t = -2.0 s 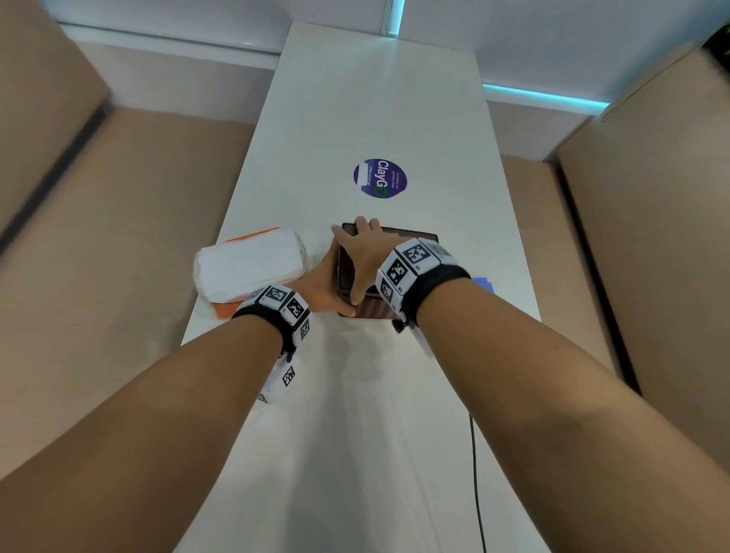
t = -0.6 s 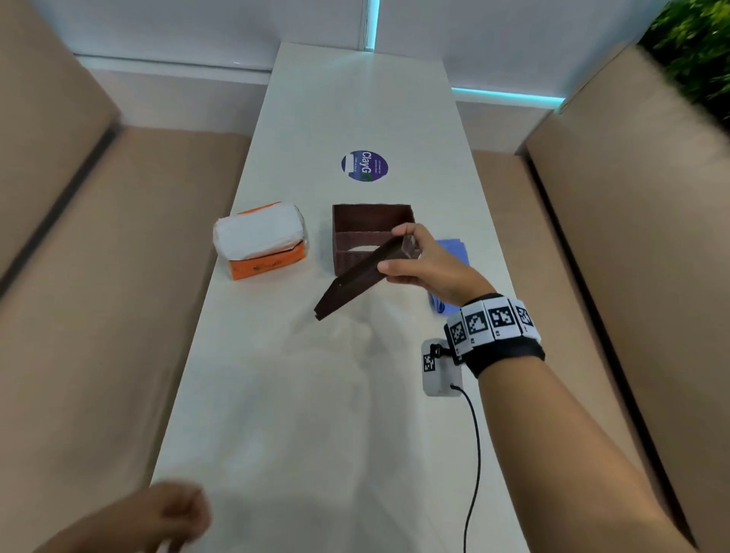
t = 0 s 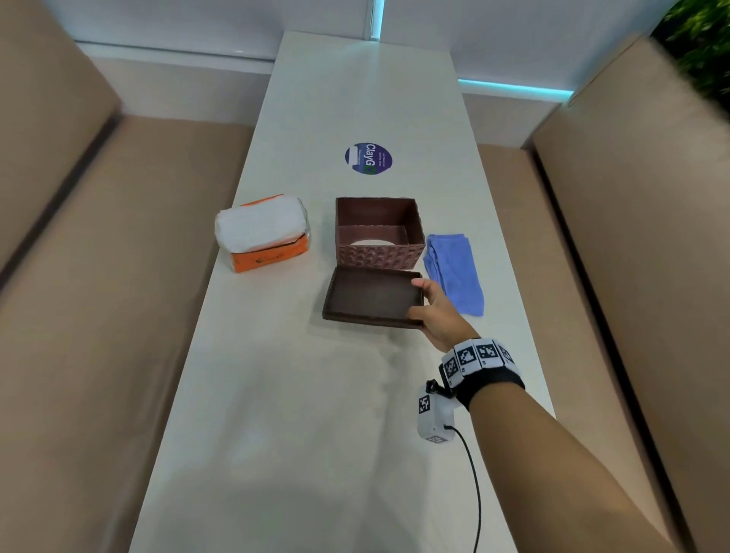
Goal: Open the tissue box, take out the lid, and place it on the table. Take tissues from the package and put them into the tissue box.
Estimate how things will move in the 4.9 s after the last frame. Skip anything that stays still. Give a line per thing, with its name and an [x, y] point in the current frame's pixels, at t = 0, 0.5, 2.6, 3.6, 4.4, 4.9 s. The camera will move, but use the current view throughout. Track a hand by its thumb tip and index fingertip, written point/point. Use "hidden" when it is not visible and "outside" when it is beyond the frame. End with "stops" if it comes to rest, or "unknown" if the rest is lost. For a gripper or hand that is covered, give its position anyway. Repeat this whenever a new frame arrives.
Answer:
thick stack of white tissues: [261, 223] [261, 223] hidden [243, 216] [302, 147] [345, 187]
orange tissue package: [267, 245] [267, 245] [267, 245] [259, 245] [251, 208] [251, 208]

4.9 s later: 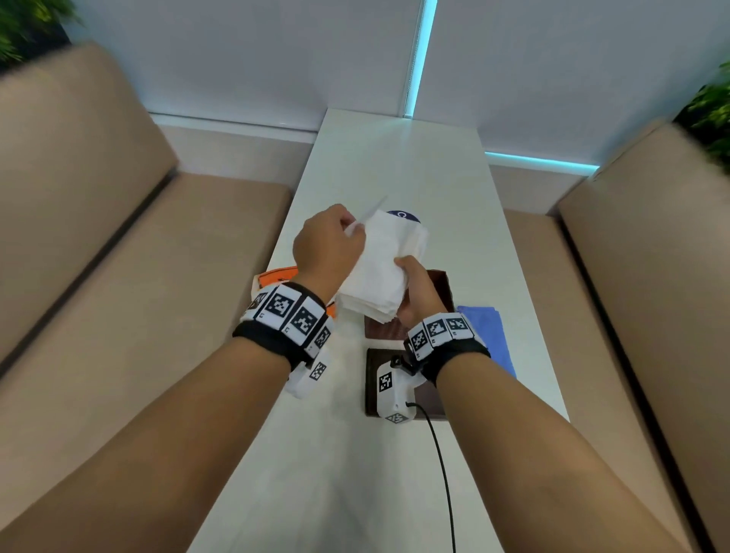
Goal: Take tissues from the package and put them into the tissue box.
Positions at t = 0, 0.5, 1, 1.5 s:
thick stack of white tissues: [382, 265] [402, 279] [391, 265] [395, 281]
left hand: [357, 220]/[352, 227] [399, 234]/[390, 249] [369, 260]/[386, 270] [385, 272]/[387, 270]
right hand: [389, 260]/[383, 262] [408, 278]/[394, 277] [402, 282]/[391, 263] [413, 258]/[407, 271]

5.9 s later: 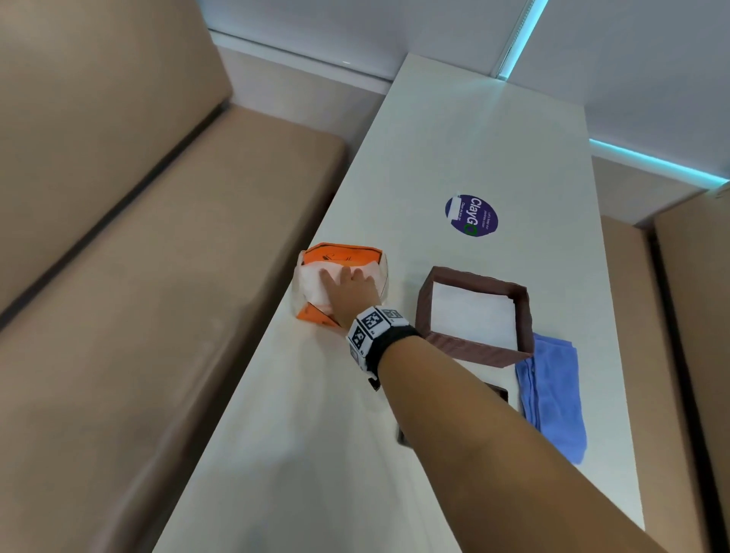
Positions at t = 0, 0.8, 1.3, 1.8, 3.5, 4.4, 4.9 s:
thin stack of white tissues: hidden hidden [344, 293] [353, 251] [483, 303] hidden hidden

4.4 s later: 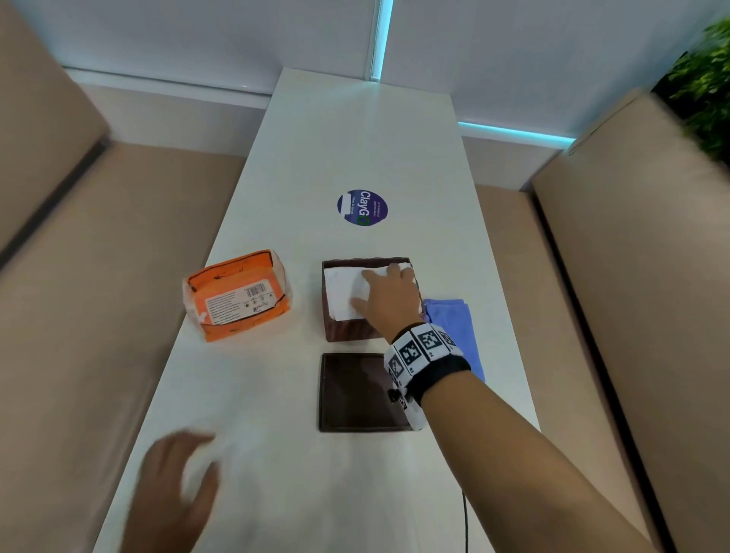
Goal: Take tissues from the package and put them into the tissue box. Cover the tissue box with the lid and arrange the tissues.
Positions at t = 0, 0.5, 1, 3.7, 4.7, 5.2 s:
dark brown flat lid: [365, 392] [365, 392] [365, 392] hidden hidden [367, 283]

